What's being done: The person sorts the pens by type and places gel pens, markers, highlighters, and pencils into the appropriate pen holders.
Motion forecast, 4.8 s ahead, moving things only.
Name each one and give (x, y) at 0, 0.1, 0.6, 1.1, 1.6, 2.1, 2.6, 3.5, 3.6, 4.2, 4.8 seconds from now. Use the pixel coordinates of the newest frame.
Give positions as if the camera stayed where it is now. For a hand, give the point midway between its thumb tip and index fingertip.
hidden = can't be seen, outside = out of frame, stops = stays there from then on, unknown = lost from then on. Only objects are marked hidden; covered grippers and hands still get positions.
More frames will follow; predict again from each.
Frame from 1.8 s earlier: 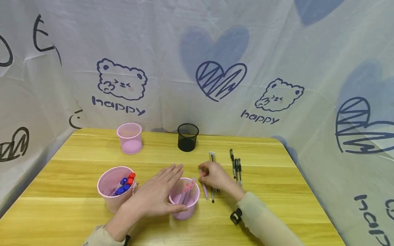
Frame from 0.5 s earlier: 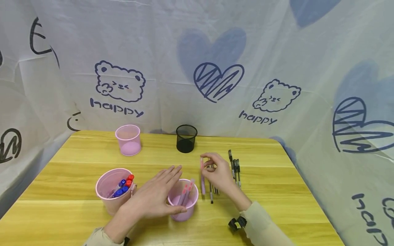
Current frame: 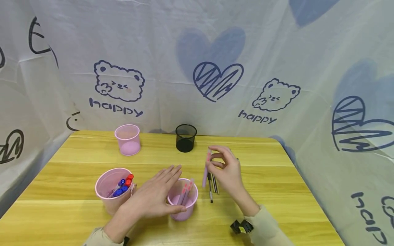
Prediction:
purple highlighter pen: (206, 169) (206, 168) (200, 175) (193, 188) (190, 194) (189, 194) (189, 194) hidden hidden hidden hidden
right hand: (206, 154) (206, 154) (202, 162) (195, 174) (193, 181) (192, 182) (196, 177) (224, 147) (227, 146) (234, 150) (234, 155)

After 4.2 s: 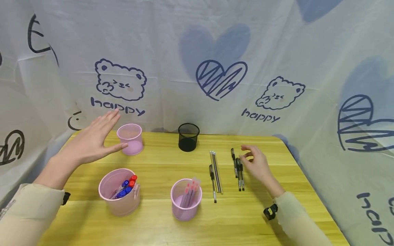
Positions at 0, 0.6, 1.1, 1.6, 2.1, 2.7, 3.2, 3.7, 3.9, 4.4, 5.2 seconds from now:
black gel pen: (242, 174) (242, 174) (242, 174) (242, 174) (242, 172) (239, 162) (217, 144) (191, 126) (181, 121) (158, 114) (142, 126)
left hand: (126, 130) (132, 128) stops
right hand: (237, 150) (237, 154) (236, 156) (236, 157) (238, 157) (240, 146) (221, 128) (198, 112) (188, 107) (168, 103) (150, 116)

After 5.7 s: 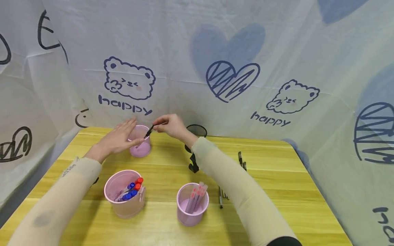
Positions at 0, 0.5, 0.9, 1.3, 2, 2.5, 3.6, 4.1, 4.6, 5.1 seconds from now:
right hand: (155, 127) (154, 130) (163, 123) (179, 118) (218, 127) (234, 141) (241, 160) stops

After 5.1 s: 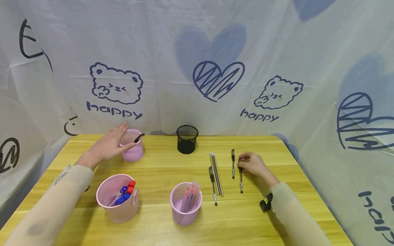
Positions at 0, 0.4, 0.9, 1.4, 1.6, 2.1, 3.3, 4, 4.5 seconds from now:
black gel pen: (241, 176) (242, 174) (237, 165) (225, 157) (219, 154) (201, 143) (158, 127) (144, 132) (138, 138)
right hand: (235, 159) (237, 155) (234, 147) (226, 141) (221, 138) (207, 132) (166, 118) (149, 125) (144, 130)

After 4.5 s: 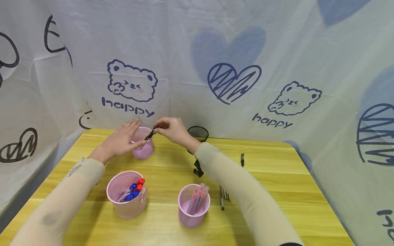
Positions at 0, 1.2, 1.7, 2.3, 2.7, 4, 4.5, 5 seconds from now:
black gel pen: (243, 161) (243, 161) (243, 161) (243, 161) (243, 161) (249, 171) (251, 169) (249, 161)
right hand: (155, 128) (169, 121) (197, 124) (230, 133) (234, 140) (237, 153) (240, 149) (240, 141)

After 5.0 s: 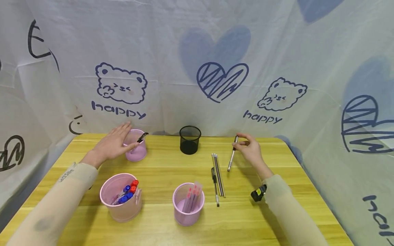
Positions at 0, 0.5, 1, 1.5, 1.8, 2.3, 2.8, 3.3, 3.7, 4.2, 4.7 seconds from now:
black gel pen: (233, 154) (221, 144) (205, 137) (186, 128) (175, 124) (160, 117) (151, 122) (145, 132) (142, 136) stops
right hand: (232, 138) (222, 129) (207, 121) (190, 114) (182, 110) (170, 105) (161, 109) (154, 121) (149, 131) (154, 127) (173, 121)

